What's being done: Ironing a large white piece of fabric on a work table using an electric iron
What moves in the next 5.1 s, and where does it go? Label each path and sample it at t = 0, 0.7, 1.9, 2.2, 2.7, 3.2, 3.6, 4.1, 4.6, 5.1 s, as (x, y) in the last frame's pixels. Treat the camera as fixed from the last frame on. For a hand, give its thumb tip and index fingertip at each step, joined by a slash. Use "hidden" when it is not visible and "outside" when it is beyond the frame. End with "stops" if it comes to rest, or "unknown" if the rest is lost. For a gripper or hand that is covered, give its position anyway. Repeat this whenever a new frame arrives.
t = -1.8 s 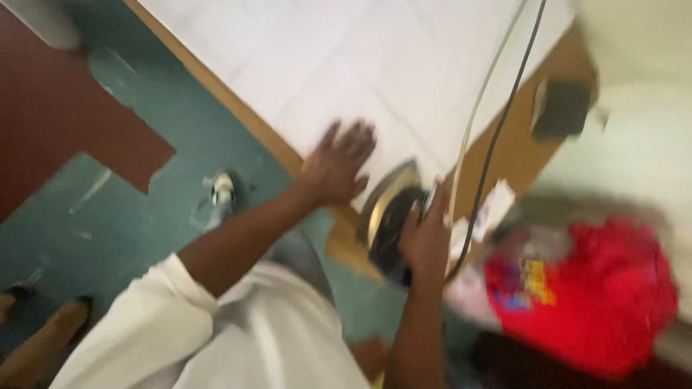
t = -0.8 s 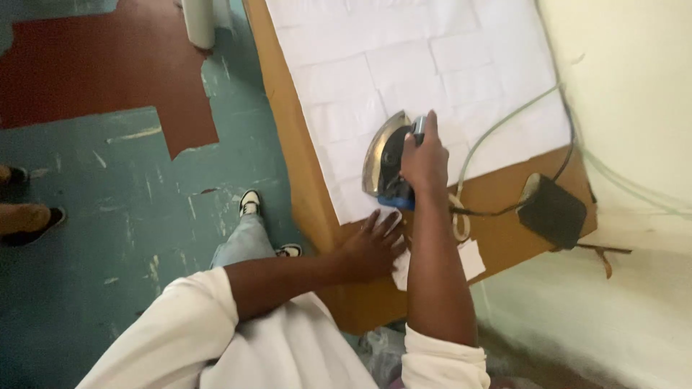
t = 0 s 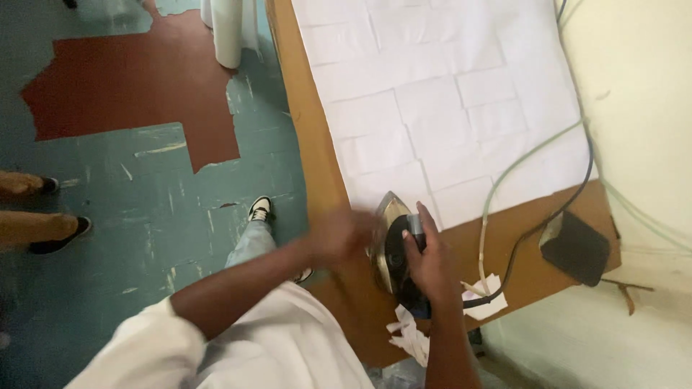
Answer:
black and blue electric iron with metal base: (401, 253) (373, 160) (437, 170) (405, 180) (422, 196) (468, 182) (424, 184) (539, 191) (501, 168) (492, 130)
left hand: (368, 244)/(384, 234) (338, 163)/(344, 154) (352, 262)/(368, 257) (357, 257)/(348, 263) (370, 200)/(385, 174) (360, 215)/(375, 184) (392, 176)/(408, 156) (396, 191)/(413, 166) (415, 182)/(422, 166) (433, 148)/(447, 135)
right hand: (406, 233)/(420, 203) (384, 148)/(403, 130) (453, 158)/(479, 136) (420, 171)/(437, 147) (459, 180)/(480, 168) (503, 160)/(522, 157) (453, 166)/(474, 162) (587, 171)/(604, 171) (534, 154)/(550, 156) (518, 120)/(534, 116)

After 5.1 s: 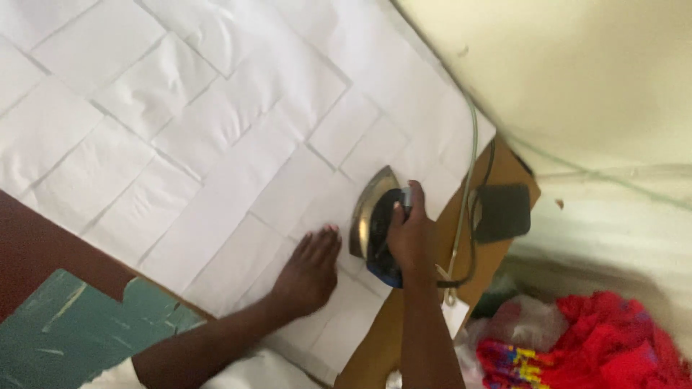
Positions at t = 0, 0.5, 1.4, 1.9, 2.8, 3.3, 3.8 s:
black and blue electric iron with metal base: (381, 226) (466, 149) (441, 167) (458, 141) (425, 102) (369, 169) (391, 64)
left hand: (334, 270)/(339, 240) (339, 275)/(342, 237) (344, 271)/(343, 227) (344, 269)/(345, 230) (331, 130)/(315, 92) (324, 128)/(308, 90) (326, 131)/(307, 88)
right hand: (400, 205)/(413, 182) (494, 119)/(505, 107) (460, 148)/(476, 136) (480, 125)/(491, 111) (441, 76)/(454, 59) (390, 146)/(395, 118) (401, 39)/(410, 13)

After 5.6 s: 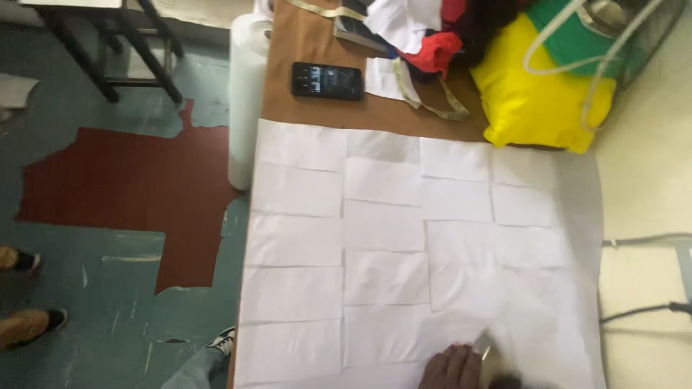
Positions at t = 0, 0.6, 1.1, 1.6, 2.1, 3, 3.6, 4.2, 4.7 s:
black and blue electric iron with metal base: hidden (567, 339) outside outside outside (503, 343) (537, 306) (548, 263) (542, 270)
left hand: (478, 368)/(478, 356) outside/(483, 380) outside/(476, 348) outside/(483, 351) (481, 371)/(473, 331) (497, 379)/(470, 326) (517, 388)/(492, 338) (458, 235)/(466, 200) (464, 239)/(473, 206)

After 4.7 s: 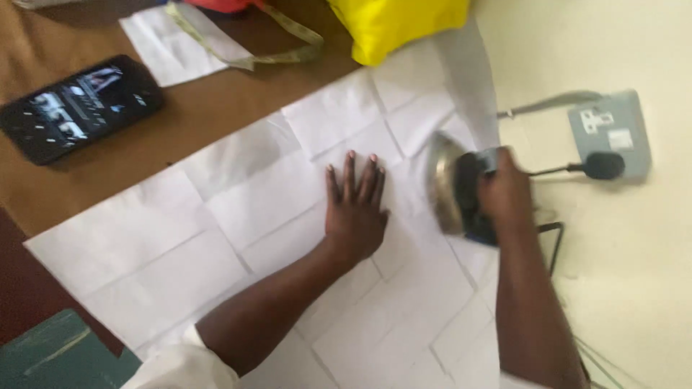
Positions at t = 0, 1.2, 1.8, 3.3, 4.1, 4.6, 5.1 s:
black and blue electric iron with metal base: (462, 191) (401, 228) (433, 130) (479, 193) (477, 261) (514, 292) (481, 326)
left hand: (388, 214)/(382, 171) (373, 158)/(355, 139) (371, 163)/(350, 145) (370, 185)/(372, 145) (377, 193)/(382, 153) (382, 192)/(384, 151) (383, 194)/(385, 152)
right hand: (484, 174)/(494, 158) (414, 213)/(423, 195) (454, 106)/(465, 89) (503, 173)/(514, 163) (492, 248)/(499, 240) (530, 284)/(541, 289) (504, 318)/(512, 317)

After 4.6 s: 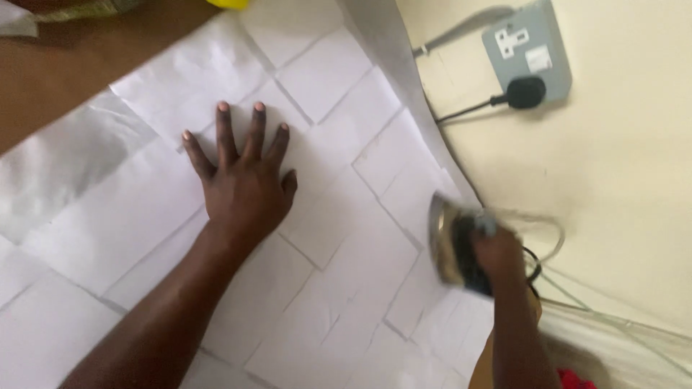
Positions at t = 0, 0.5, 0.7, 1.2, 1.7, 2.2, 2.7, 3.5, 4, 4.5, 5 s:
black and blue electric iron with metal base: (461, 245) (435, 286) (459, 242) (436, 211) (427, 159) (418, 139) (368, 190) (376, 99) (349, 110) (328, 36) (401, 177)
left hand: (293, 179)/(283, 128) (294, 181)/(284, 129) (297, 179)/(285, 128) (290, 175)/(284, 127) (289, 178)/(281, 128) (287, 179)/(278, 129) (279, 172)/(278, 129) (293, 174)/(279, 126) (292, 167)/(258, 124) (285, 151)/(237, 107) (271, 138)/(244, 107)
right hand: (474, 234)/(485, 236) (455, 274)/(463, 270) (475, 228)/(487, 235) (454, 191)/(466, 194) (449, 144)/(457, 150) (441, 128)/(447, 135) (389, 173)/(401, 171) (393, 72)/(422, 63) (372, 92)/(395, 46) (350, 20)/outside unknown

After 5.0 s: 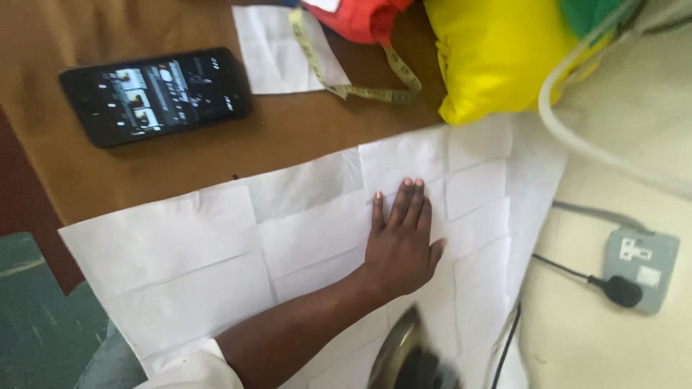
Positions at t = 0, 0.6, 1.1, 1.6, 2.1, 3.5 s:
black and blue electric iron with metal base: (481, 290) outside outside outside outside outside
left hand: (443, 241)/(426, 201) (417, 265)/(422, 227) outside outside outside outside

